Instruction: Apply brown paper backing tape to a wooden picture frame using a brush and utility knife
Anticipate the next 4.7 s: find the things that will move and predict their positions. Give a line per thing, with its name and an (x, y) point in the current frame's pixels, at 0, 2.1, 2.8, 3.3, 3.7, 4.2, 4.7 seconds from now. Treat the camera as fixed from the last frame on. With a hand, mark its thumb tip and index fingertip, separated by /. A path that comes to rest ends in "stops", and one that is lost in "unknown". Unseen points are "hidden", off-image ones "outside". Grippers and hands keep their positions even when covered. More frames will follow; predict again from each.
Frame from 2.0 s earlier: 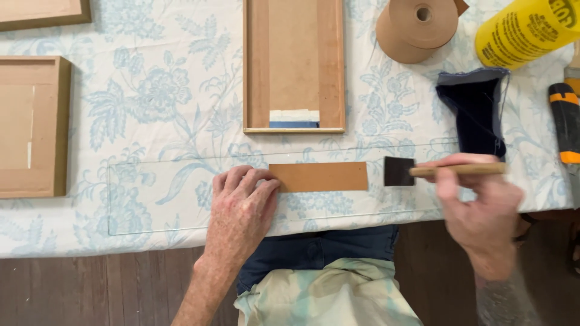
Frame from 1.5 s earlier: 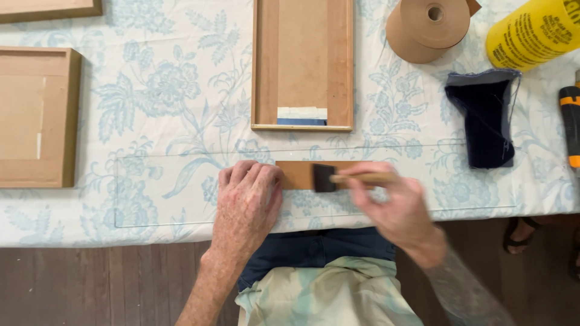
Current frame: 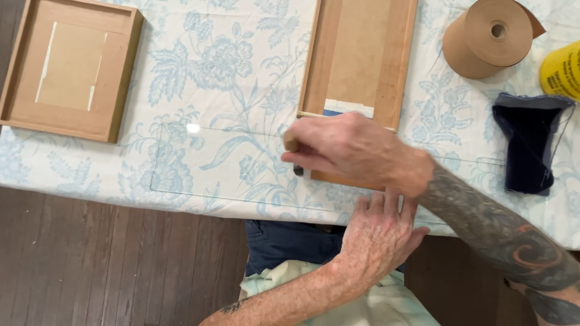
foam brush with wooden handle: (293, 150) outside outside outside outside outside hidden
strip of brown paper tape: (349, 180) (432, 206) (426, 193) (463, 184) (408, 164) (381, 115) (376, 116)
long narrow wooden picture frame: (360, 47) (360, 47) (360, 47) (390, 20) (394, 29) stops
left hand: (424, 229)/(403, 195) (436, 256)/(432, 272) (380, 198)/(342, 134) (340, 154)/(338, 100) (363, 163)/(359, 132) (347, 108)/(342, 71) (338, 111)/(337, 75)
right hand: (293, 158)/(304, 151) (498, 258)/(566, 267) (454, 230)/(462, 215) (496, 199)/(516, 194) (459, 177)/(481, 169) (419, 119)/(424, 113) (409, 121)/(413, 117)

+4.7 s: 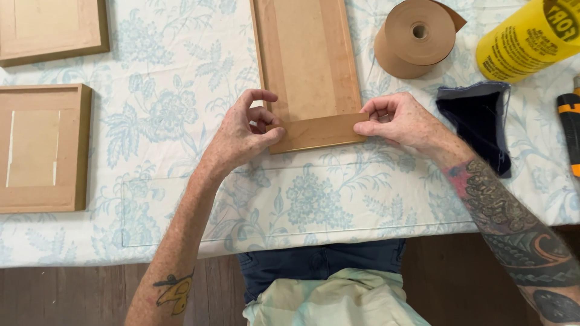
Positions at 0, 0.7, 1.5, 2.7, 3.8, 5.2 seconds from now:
left hand: (281, 136)/(274, 102) (279, 131)/(277, 105) (281, 134)/(279, 102) (280, 143)/(277, 104) (273, 146)/(263, 151) (283, 178)/(277, 151)
right hand: (354, 131)/(358, 125) (355, 132)/(363, 124) (359, 137)/(363, 125) (375, 133)/(377, 109) (368, 136)/(378, 118) (317, 190)/(312, 164)

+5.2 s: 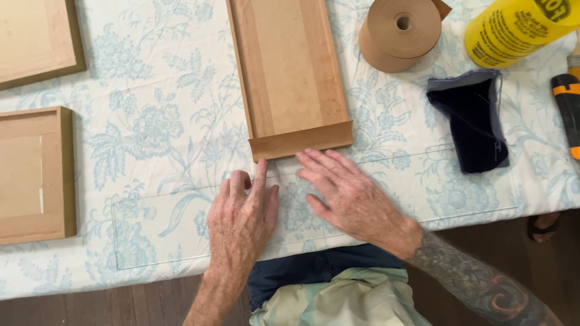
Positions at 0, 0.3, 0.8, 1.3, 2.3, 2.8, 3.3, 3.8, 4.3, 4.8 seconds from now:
strip of brown paper tape: (301, 141) (302, 141) (298, 140) (284, 150) stops
left hand: (271, 187)/(263, 161) (254, 183)/(246, 173) (259, 166)/(247, 142) (248, 84)/(223, 60) (253, 89)/(230, 67) (198, 82)/(183, 65) (191, 100)/(165, 76) (384, 207)/(410, 139) (299, 246)/(330, 194) (223, 121)/(207, 92)
right hand: (308, 196)/(300, 170) (351, 181)/(348, 162) (355, 155)/(347, 128) (327, 63)/(329, 51) (330, 68)/(333, 51) (362, 65)/(359, 48) (328, 77)/(326, 48) (458, 145)/(428, 139) (438, 92)/(434, 67) (264, 104)/(253, 82)

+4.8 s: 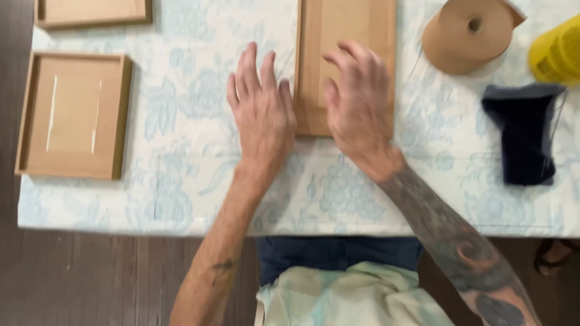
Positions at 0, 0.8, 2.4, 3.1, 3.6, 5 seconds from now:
strip of brown paper tape: (324, 122) (347, 127) (367, 132) stops
black and orange utility knife: hidden hidden hidden outside (551, 179) (352, 203)
left hand: (283, 102)/(276, 71) (299, 169)/(296, 138) (284, 100)/(280, 123) (325, 160)/(323, 145) (320, 147)/(313, 133) (325, 145)/(312, 131)
right hand: (331, 90)/(327, 67) (315, 180)/(306, 138) (422, 95)/(423, 79) outside outside (328, 191)/(330, 165)

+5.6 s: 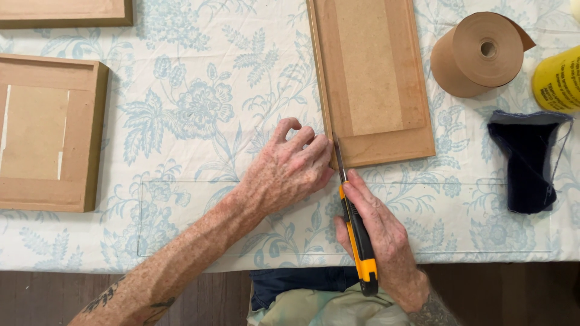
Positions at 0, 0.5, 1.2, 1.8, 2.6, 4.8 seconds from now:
black and orange utility knife: (355, 220) (364, 247) (448, 258) (445, 237) (440, 216) outside
left hand: (329, 157)/(319, 150) (327, 159)/(319, 150) (336, 169)/(319, 134) (407, 136)/(414, 115) (406, 132)/(430, 109) (433, 109)/(432, 118)
right hand: (340, 214)/(346, 185) (345, 241)/(351, 211) (434, 246)/(448, 228) (443, 224)/(445, 205) (427, 204)/(437, 178) outside

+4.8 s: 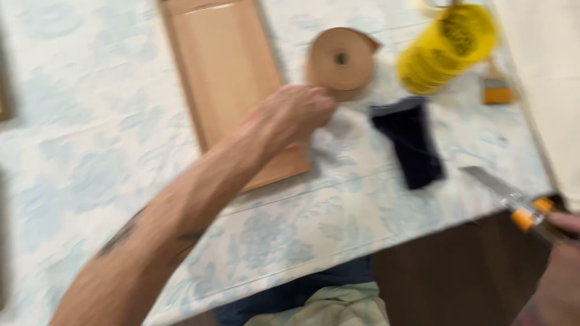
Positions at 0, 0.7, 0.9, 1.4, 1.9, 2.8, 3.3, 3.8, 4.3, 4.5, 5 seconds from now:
strip of brown paper tape: (275, 169) (275, 169) (275, 169) (256, 173) (261, 172) (256, 178) (255, 184) (243, 187) (256, 184) stops
black and orange utility knife: (533, 214) (484, 133) (477, 142) stops
left hand: (314, 118)/(316, 126) (215, 213)/(207, 217) (215, 205)/(204, 206) (212, 205)/(209, 212) (208, 203)/(207, 217) (207, 202)/(209, 210) (210, 207)/(210, 211) (212, 210)/(209, 210) (213, 214)/(211, 209) (222, 218)/(214, 205) (223, 217)/(214, 205)
right hand: (547, 214)/(535, 204) (475, 137)/(503, 110) (323, 181)/(326, 170) (291, 180)/(288, 176) (224, 205)/(216, 200) (290, 187)/(292, 180) (283, 191)/(281, 187) (258, 206)/(254, 194) (292, 189)/(298, 183) (284, 195)/(288, 188) (285, 195)/(290, 186)

